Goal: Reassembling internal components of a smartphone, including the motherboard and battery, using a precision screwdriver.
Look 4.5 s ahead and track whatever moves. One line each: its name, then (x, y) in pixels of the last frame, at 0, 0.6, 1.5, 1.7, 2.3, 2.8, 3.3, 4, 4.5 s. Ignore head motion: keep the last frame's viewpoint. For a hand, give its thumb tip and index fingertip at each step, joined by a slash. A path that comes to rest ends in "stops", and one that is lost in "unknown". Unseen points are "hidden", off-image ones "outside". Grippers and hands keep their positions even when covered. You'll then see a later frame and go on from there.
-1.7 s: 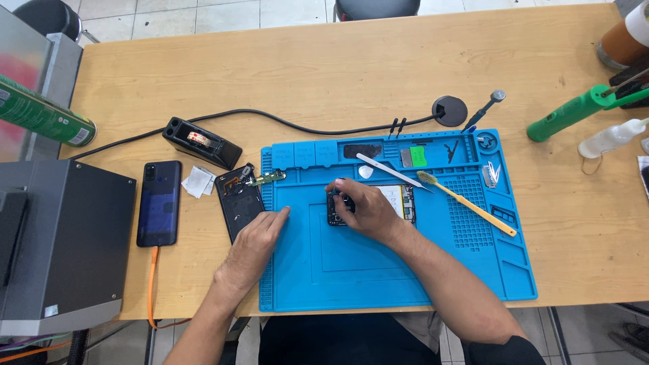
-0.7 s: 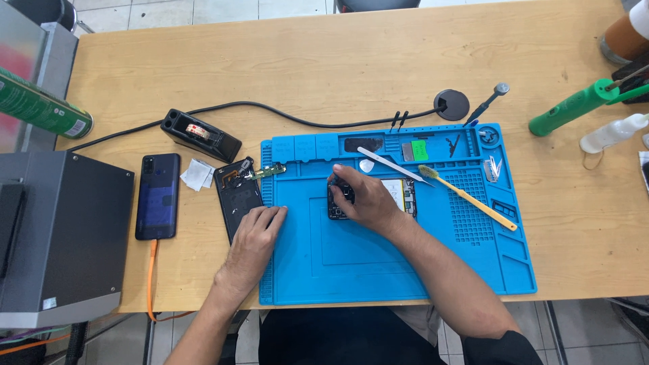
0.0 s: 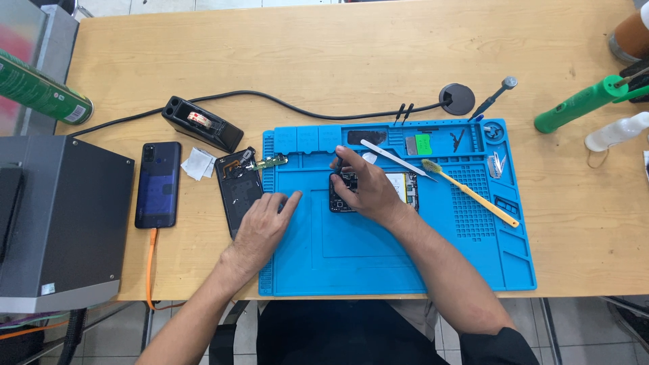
left hand: (279, 210)/(298, 194) (282, 197)/(296, 180) (295, 203)/(289, 206) (305, 196)/(297, 198) (322, 188)/(314, 190) (320, 192)/(320, 190) (318, 195)/(322, 193) (322, 198)/(320, 197) (322, 198)/(320, 197)
right hand: (334, 178)/(336, 149) (335, 180)/(333, 154) (337, 179)/(331, 154) (332, 178)/(327, 155) (330, 179)/(326, 160) (328, 179)/(332, 151) (331, 179)/(333, 153) (330, 179)/(337, 151) (334, 174)/(341, 147)

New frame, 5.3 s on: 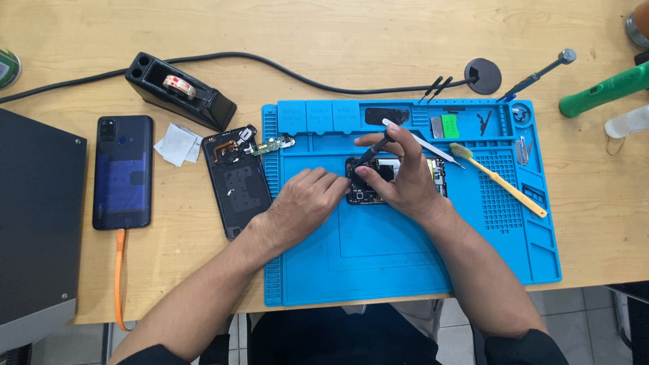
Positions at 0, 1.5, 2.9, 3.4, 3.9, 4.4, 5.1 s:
black and teal precision screwdriver: (374, 149) (374, 151) (374, 157) (375, 154) (384, 167) (399, 182) (398, 184)
right hand: (356, 164)/(387, 123) (361, 163)/(389, 125) (365, 165)/(385, 137) (367, 163)/(391, 132) (373, 174)/(412, 155) (379, 188)/(433, 178) (379, 190)/(431, 180)

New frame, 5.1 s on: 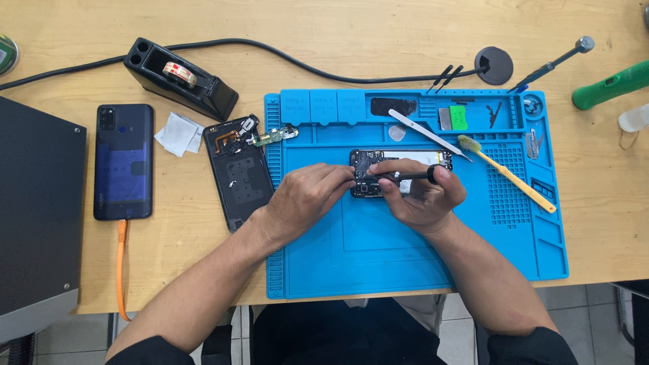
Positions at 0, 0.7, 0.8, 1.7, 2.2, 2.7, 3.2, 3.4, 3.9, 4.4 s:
black and teal precision screwdriver: (404, 176) (405, 172) (406, 169) (400, 169) (393, 165) (392, 168) (390, 167) (392, 172) (393, 164) (402, 165)
left hand: (350, 182)/(354, 177) (351, 182)/(355, 177) (352, 182)/(356, 177) (358, 219)/(383, 183) (360, 219)/(384, 184) (361, 218)/(382, 185) (342, 173)/(350, 148) (331, 159)/(335, 139) (330, 161)/(332, 165) (331, 167)/(333, 171)
right hand: (384, 183)/(439, 173) (385, 181)/(440, 163) (386, 178)/(442, 156) (387, 176)/(411, 152) (386, 171)/(399, 149) (383, 173)/(396, 154) (383, 174)/(387, 148) (383, 177)/(393, 152) (379, 188)/(397, 142) (392, 167)/(398, 152)

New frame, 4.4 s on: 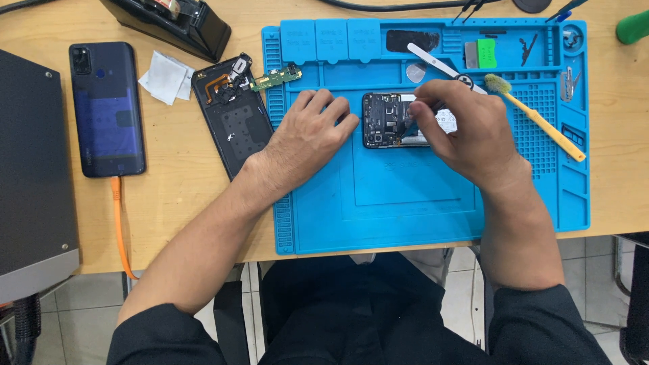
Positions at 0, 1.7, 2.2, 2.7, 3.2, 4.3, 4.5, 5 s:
left hand: (342, 115)/(345, 119) (343, 101)/(339, 105) unknown
right hand: (413, 110)/(421, 92) (407, 133)/(419, 87) (413, 125)/(434, 84) (405, 134)/(428, 94) (416, 134)/(444, 88) (403, 150)/(413, 107) (413, 138)/(419, 90) (411, 129)/(413, 77)

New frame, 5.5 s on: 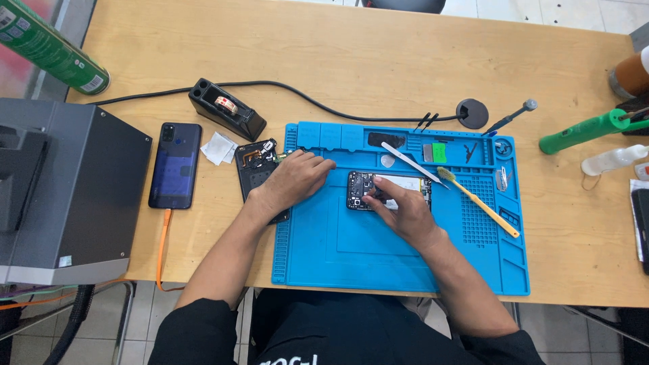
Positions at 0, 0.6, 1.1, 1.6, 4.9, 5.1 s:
opened smartphone with exposed battery: (389, 193) (389, 193) (389, 193) (389, 193) (386, 211) (378, 214)
left hand: (325, 170)/(330, 167) (321, 170)/(327, 163) (323, 168)/(328, 164) (323, 168)/(327, 166) (384, 204)/(383, 175) (374, 206)/(371, 175)

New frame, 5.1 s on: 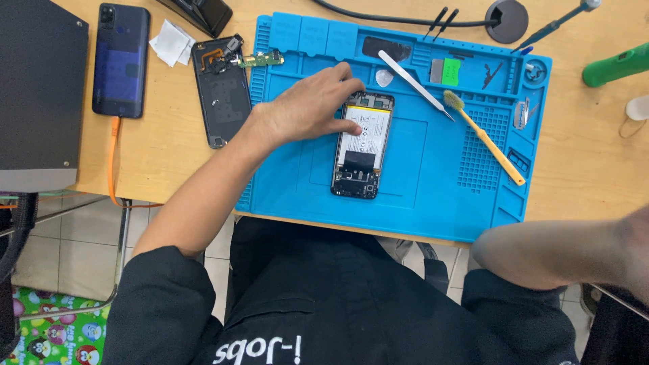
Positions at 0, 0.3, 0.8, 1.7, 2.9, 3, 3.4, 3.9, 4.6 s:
opened smartphone with exposed battery: (363, 145) (356, 147) (352, 130) stops
silver precision screwdriver with black cap: hidden (442, 107) (394, 108) stops
left hand: (358, 134)/(359, 94) (350, 135)/(355, 90) (328, 101)/(345, 82) (328, 106)/(344, 93) (329, 111)/(345, 99) (329, 109)/(344, 99) stops
right hand: outside/(639, 98) (419, 97)/(399, 88) (364, 103)/(363, 103) (364, 104)/(361, 106) (362, 106)/(361, 108) (362, 106)/(360, 109) (367, 99)/(362, 101) stops

